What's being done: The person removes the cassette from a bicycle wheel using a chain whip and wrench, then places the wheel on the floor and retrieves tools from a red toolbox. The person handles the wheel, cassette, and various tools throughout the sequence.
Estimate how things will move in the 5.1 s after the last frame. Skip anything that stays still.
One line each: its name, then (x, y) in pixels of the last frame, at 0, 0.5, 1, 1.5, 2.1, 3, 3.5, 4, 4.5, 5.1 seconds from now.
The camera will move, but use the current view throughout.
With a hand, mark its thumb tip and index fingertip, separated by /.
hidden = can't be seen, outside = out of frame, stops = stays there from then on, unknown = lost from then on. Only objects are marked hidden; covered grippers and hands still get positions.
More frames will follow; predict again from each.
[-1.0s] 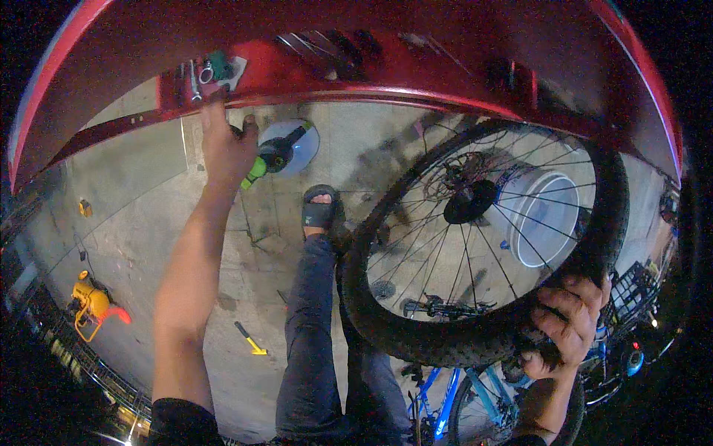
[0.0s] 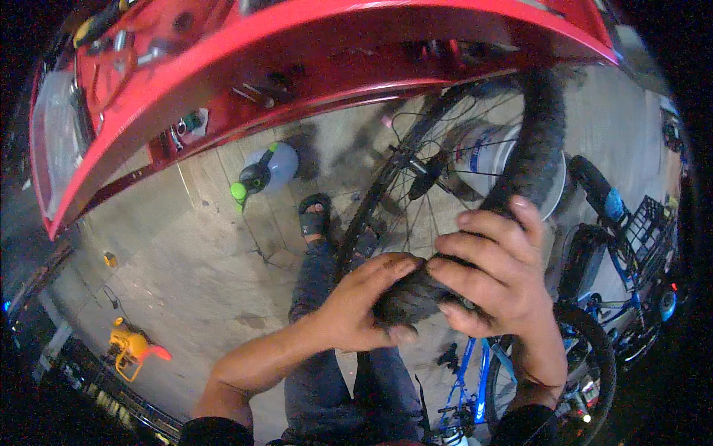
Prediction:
bicycle wheel with black knobby tire: (451, 195) (522, 197) (521, 154) (504, 141) (528, 157) (569, 197) (569, 197) (569, 197) (569, 197) (508, 208)
black and red cassette pliers: hidden hidden hidden hidden (337, 118) (521, 308) (511, 331) (559, 330) (551, 342) (461, 301)
left hand: (408, 324)/(408, 257) (411, 338)/(406, 284) (376, 89)/(367, 77) (365, 49)/(355, 43) (341, 103)/(329, 87) (477, 390)/(505, 338) (508, 365)/(514, 330) (522, 345)/(533, 318) (517, 360)/(525, 336) (448, 368)/(442, 319)
right hand: (448, 302)/(443, 268) (472, 310)/(516, 257) (404, 316)/(462, 252) (395, 327)/(430, 251) (450, 293)/(471, 245) (511, 345)/(486, 308) (460, 379)/(458, 363) (544, 376)/(533, 340) (548, 400)/(529, 350) (453, 346)/(458, 298)

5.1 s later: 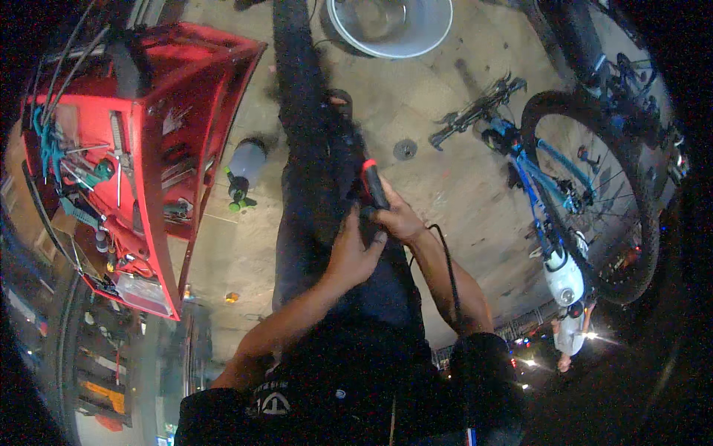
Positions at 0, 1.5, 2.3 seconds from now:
bicycle wheel with black knobby tire: (312, 117) (330, 109) (313, 97)
black and red cassette pliers: (371, 181) (366, 168) (379, 157)
left hand: (382, 240)/(360, 205) (369, 182)/(362, 151) (276, 132)/(234, 102)
right hand: (378, 220)/(374, 176) (356, 208)/(354, 165) (363, 188)/(380, 160)

